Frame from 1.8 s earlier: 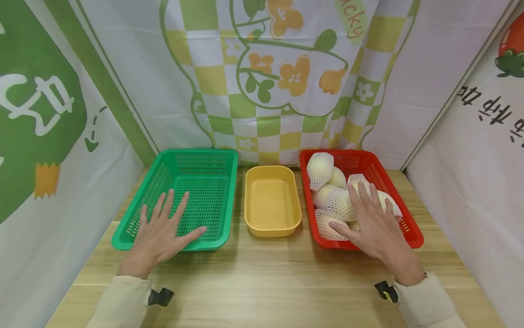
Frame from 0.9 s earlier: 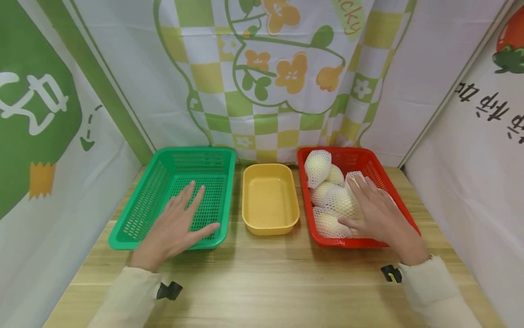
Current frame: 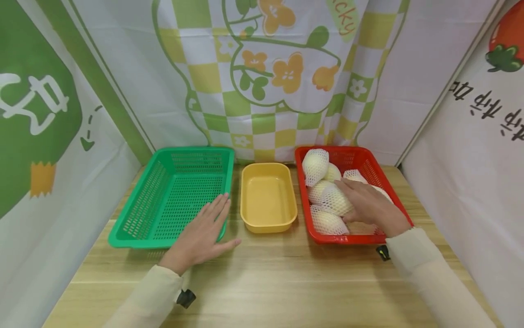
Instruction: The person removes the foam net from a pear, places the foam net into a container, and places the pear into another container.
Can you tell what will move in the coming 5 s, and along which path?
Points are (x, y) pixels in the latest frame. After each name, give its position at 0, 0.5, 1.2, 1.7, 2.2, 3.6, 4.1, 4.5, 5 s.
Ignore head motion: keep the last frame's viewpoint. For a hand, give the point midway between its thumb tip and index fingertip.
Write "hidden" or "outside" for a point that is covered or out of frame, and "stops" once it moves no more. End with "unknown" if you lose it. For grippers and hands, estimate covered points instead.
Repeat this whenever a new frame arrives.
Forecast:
pale yellow pear: (336, 200) (335, 201) (334, 197) (330, 190) (306, 204) (270, 257) (270, 257) (272, 257) (275, 259)
white foam net: (335, 200) (334, 201) (333, 197) (329, 190) (304, 203) (267, 257) (268, 257) (270, 256) (274, 257)
right hand: (330, 200) (328, 202) (328, 197) (322, 191) (296, 205) (263, 254) (261, 255) (262, 254) (266, 256)

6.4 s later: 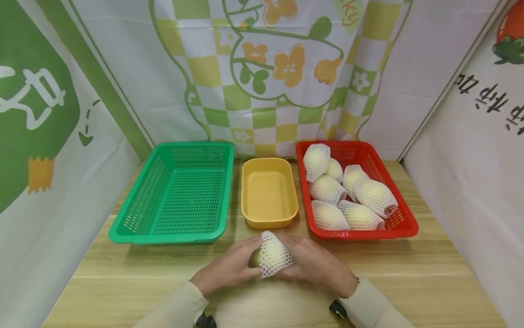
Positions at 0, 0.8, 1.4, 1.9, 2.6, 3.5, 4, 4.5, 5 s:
pale yellow pear: (269, 256) (263, 258) (253, 257) stops
white foam net: (275, 255) (271, 257) (272, 259) (283, 258) (273, 203) (264, 207) (269, 203) stops
left hand: (260, 249) (256, 253) (251, 254) stops
right hand: (264, 252) (262, 257) (269, 264) (284, 257) (271, 205) (263, 201) (263, 194) (262, 178) (279, 195)

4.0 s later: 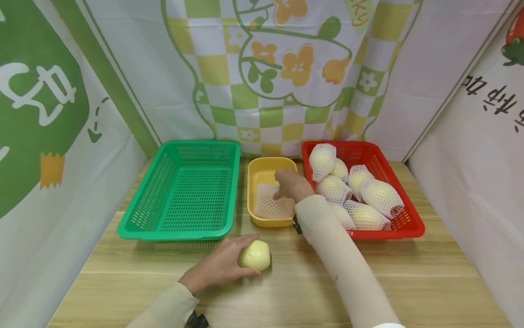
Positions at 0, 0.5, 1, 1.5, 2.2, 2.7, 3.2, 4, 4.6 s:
pale yellow pear: (255, 255) (257, 255) (257, 255) (257, 255) (258, 260) (237, 234) (210, 207) (216, 218) (217, 219)
left hand: (253, 251) (254, 251) (254, 251) (253, 251) (255, 256) (238, 234) (209, 209) (212, 221) (214, 217)
right hand: (269, 192) (268, 177) (286, 194) (292, 210) unknown

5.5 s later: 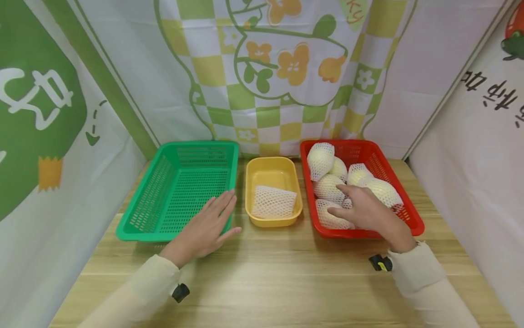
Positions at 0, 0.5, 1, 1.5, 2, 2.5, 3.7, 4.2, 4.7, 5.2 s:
pale yellow pear: (332, 216) (330, 212) (329, 212) (330, 201) (316, 190) (284, 217) (276, 250) (277, 252) stops
white foam net: (331, 215) (327, 211) (325, 211) (326, 200) (313, 190) (280, 217) (272, 250) (272, 251) (275, 254) (274, 255)
right hand: (323, 198) (321, 219) (320, 220) (323, 207) (309, 193) (278, 215) (267, 247) stops

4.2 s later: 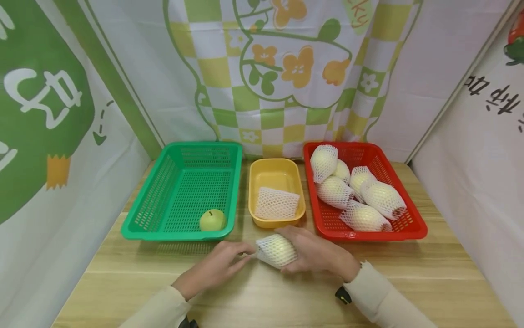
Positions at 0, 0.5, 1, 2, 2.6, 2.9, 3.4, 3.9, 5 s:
pale yellow pear: (281, 251) (282, 254) (281, 255) (273, 255) (268, 257) (260, 256) stops
white foam net: (277, 251) (280, 253) (279, 254) (279, 255) (279, 256) (284, 259) (297, 241) (281, 200) (273, 204)
left hand: (246, 254) (257, 247) (265, 252) (264, 252) (266, 252) (258, 251) stops
right hand: (271, 247) (274, 249) (271, 250) (271, 251) (276, 255) (283, 260) (294, 238) (280, 201) (273, 203)

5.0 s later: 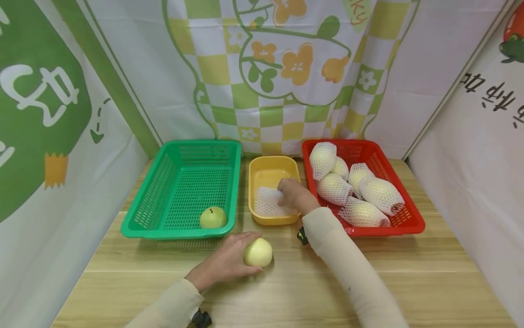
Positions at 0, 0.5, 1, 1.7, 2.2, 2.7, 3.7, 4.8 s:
pale yellow pear: (259, 253) (259, 252) (258, 253) (259, 253) (259, 252) (259, 252) (260, 255) (185, 205)
left hand: (256, 249) (256, 249) (256, 249) (257, 249) (257, 248) (256, 248) (256, 251) (185, 208)
right hand: (273, 200) (267, 186) (261, 200) (262, 196) (269, 186) (287, 203) (292, 211) unknown

